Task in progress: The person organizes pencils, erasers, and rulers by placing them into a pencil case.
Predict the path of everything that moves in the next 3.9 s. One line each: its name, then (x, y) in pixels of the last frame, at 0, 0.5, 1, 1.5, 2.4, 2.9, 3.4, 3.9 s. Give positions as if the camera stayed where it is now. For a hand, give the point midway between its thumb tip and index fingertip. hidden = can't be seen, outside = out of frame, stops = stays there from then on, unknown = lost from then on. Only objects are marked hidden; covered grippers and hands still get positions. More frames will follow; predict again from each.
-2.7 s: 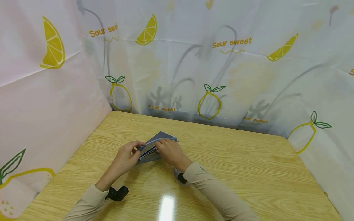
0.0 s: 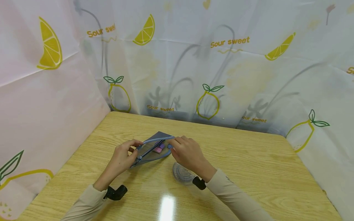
right hand: (166, 147) (172, 150) (175, 155) (176, 162) (177, 173) stops

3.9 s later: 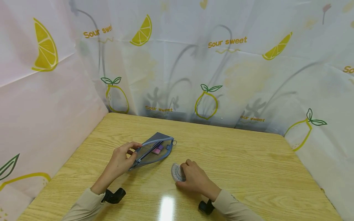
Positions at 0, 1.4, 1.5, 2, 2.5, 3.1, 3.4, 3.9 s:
bluish translucent protractor: (178, 173) (176, 170) (176, 168) (176, 164) (177, 161) (175, 157) (174, 157) (172, 155)
right hand: (176, 177) (173, 171) (173, 170) (174, 166) (175, 162) (173, 159) (171, 158) (169, 156)

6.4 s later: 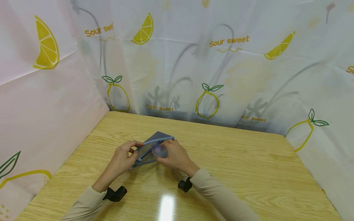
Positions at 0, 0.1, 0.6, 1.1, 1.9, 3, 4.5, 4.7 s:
bluish translucent protractor: (160, 152) (160, 152) (157, 152) (154, 152) (150, 151) (149, 151) hidden hidden
right hand: (156, 152) (155, 152) (152, 153) (149, 153) (145, 152) (145, 151) (151, 153) (151, 154)

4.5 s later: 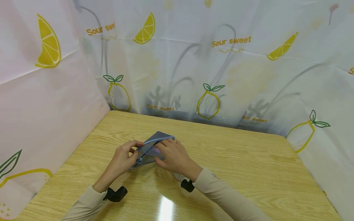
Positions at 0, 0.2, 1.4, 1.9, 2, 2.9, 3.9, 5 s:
right hand: (152, 153) (152, 154) (167, 150) (173, 151) (173, 152) (178, 163) (180, 172) (178, 175)

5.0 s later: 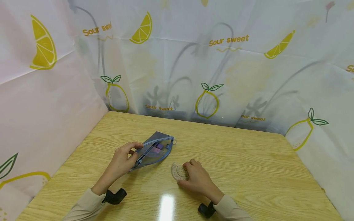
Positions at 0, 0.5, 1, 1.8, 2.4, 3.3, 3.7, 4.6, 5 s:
clear protractor with dark markings: (179, 173) (179, 172) (179, 172) (178, 172) (178, 170) (179, 166) (180, 165) (176, 158) (173, 155)
right hand: (177, 175) (177, 175) (177, 175) (178, 176) (177, 173) (177, 169) (177, 167) (172, 160) (170, 158)

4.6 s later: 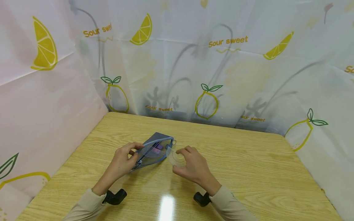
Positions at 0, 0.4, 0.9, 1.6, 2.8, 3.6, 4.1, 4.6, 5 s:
clear protractor with dark markings: (176, 158) (173, 155) (171, 153) (167, 152) (159, 153) (154, 153) (151, 153) stops
right hand: (172, 161) (169, 159) (167, 156) (164, 155) (155, 157) (149, 157) (146, 155) stops

